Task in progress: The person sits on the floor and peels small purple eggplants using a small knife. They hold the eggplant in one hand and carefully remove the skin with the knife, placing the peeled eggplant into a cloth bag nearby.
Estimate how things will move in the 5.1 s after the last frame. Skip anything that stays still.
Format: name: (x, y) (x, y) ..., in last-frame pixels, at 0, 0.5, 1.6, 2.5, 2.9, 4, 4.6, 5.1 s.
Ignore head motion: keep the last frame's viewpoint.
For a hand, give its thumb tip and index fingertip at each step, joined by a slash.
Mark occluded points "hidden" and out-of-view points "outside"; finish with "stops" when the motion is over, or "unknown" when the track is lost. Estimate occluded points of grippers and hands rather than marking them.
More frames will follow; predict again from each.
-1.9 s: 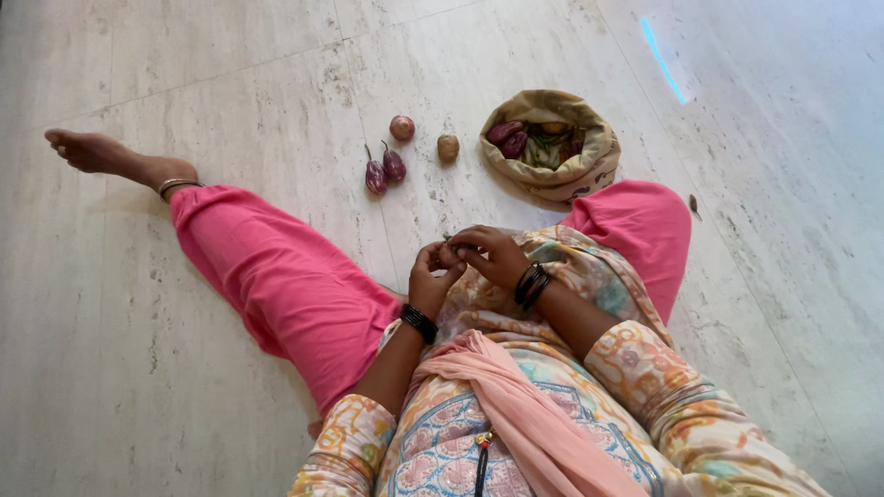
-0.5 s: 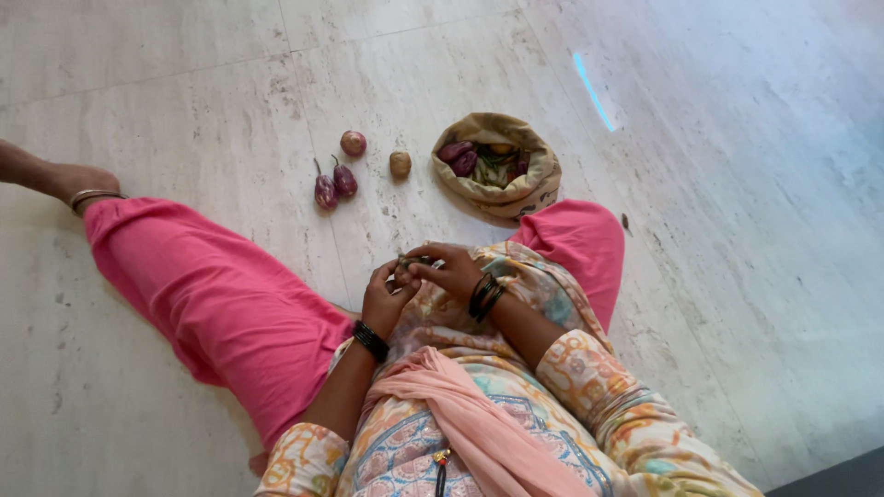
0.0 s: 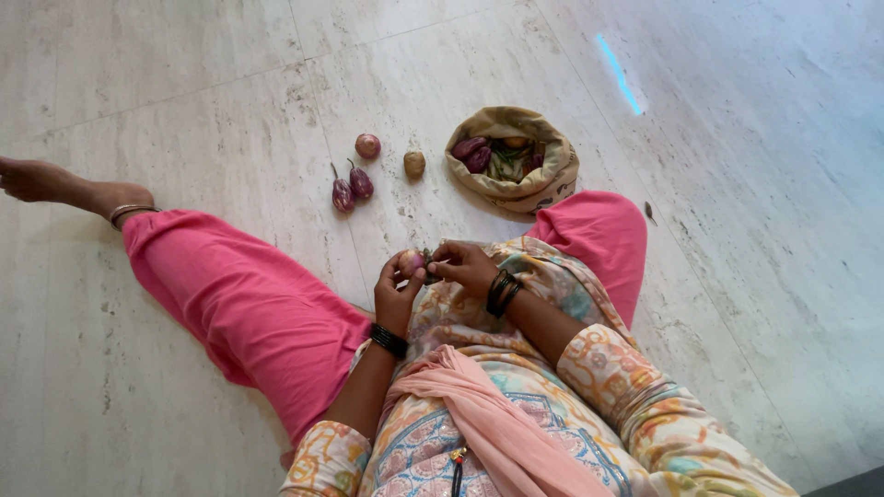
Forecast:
small purple eggplant: (413, 262) (418, 278) (420, 275) (425, 265) (426, 268) (424, 269) (417, 269) (446, 278)
left hand: (422, 271)/(407, 252) (440, 283)/(433, 270) (444, 283)/(432, 268) (426, 264)/(420, 257) (418, 259)/(426, 264) (416, 261)/(422, 262) (410, 265)/(412, 264) (441, 274)/(440, 274)
right hand: (432, 265)/(433, 263) (427, 277)/(421, 267) (436, 280)/(423, 272) (446, 260)/(434, 248) (442, 266)/(431, 261) (445, 268)/(435, 265) (447, 278)/(431, 263) (458, 266)/(443, 260)

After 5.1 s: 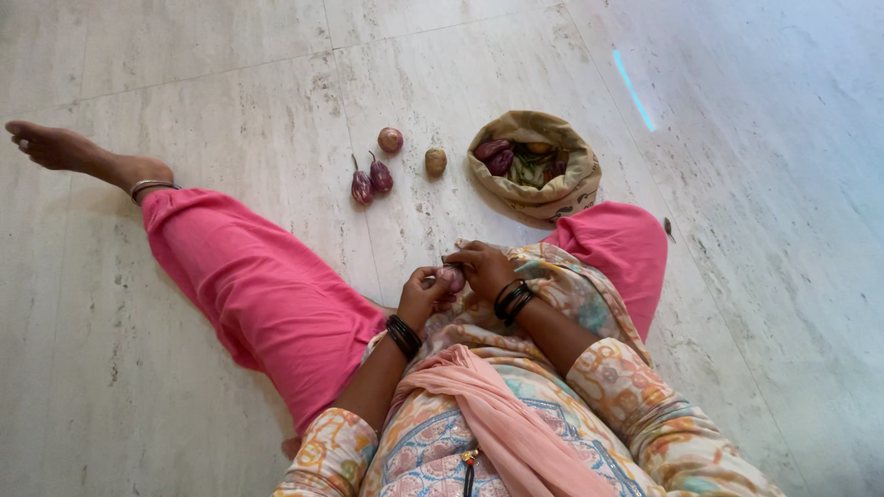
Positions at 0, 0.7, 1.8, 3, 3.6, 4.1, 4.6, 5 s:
small purple eggplant: (450, 276) (435, 268) (447, 276) (440, 270) (433, 262) (444, 274) (429, 263) (443, 276)
left hand: (445, 272)/(444, 272) (433, 266)/(427, 264) (446, 274)/(442, 267) (441, 271)/(436, 263) (427, 267)/(422, 255) (447, 275)/(446, 268) (423, 262)/(420, 256) (439, 269)/(445, 261)
right hand: (463, 264)/(448, 257) (453, 265)/(445, 245) stops

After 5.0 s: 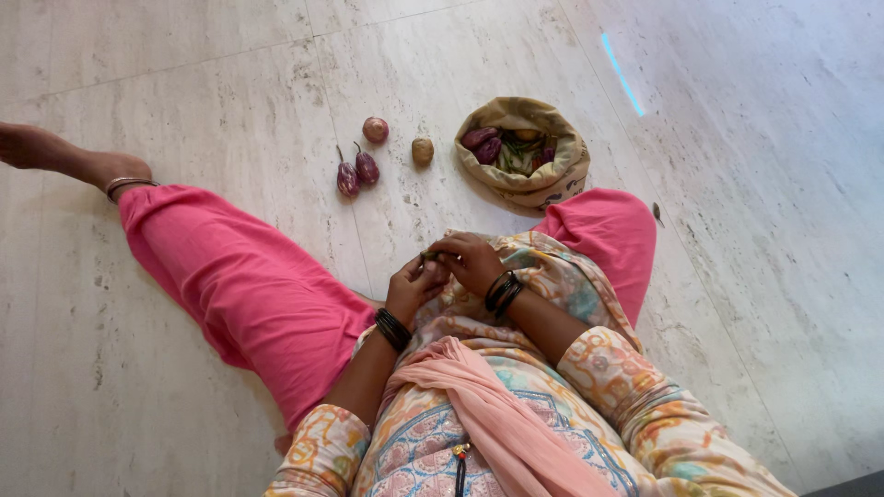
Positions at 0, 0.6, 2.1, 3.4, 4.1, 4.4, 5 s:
small purple eggplant: (435, 269) (416, 258) (424, 263) (439, 266) (415, 261) (430, 263) (420, 259)
left hand: (431, 263)/(436, 254) (411, 252)/(411, 250) (419, 260)/(418, 259) (437, 269)/(430, 260) (410, 256)/(413, 253) (417, 254)/(425, 257) (413, 257)/(408, 249)

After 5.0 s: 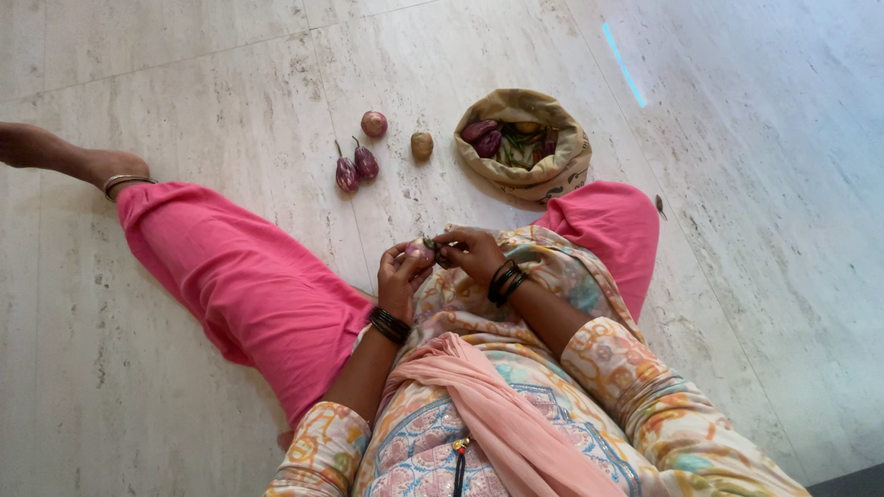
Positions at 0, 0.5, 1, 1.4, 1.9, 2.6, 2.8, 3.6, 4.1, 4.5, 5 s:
small purple eggplant: (421, 254) (435, 266) (419, 255) (442, 267) (428, 259) (440, 265) (428, 262) (441, 265) (417, 256) (441, 269) (421, 257)
left hand: (414, 252)/(409, 244) (435, 264)/(430, 254) (414, 249)/(410, 248) (439, 264)/(437, 257) (428, 257)/(419, 251) (444, 269)/(435, 260) (428, 258)/(420, 255) (442, 267)/(434, 257) (415, 250)/(412, 248) (441, 268)/(439, 259) (417, 252)/(410, 249)

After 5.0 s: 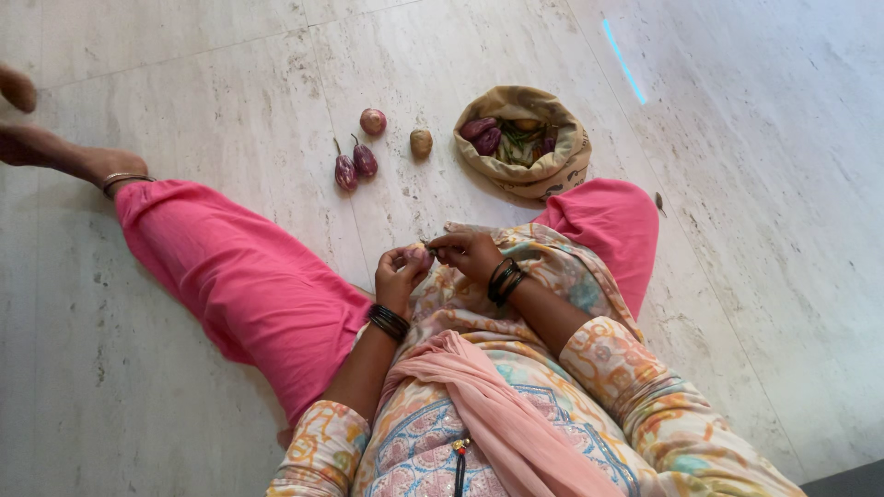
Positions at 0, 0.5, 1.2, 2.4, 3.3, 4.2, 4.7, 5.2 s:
small purple eggplant: (420, 255) (437, 265) (423, 255) (435, 264) (432, 255) (425, 253) (421, 247) (429, 254)
left hand: (417, 251)/(409, 248) (432, 258)/(431, 257) (414, 251)/(413, 253) (434, 258)/(434, 253) (433, 258)/(430, 248) (427, 252)/(422, 241) (418, 246)/(409, 244) (428, 252)/(424, 243)

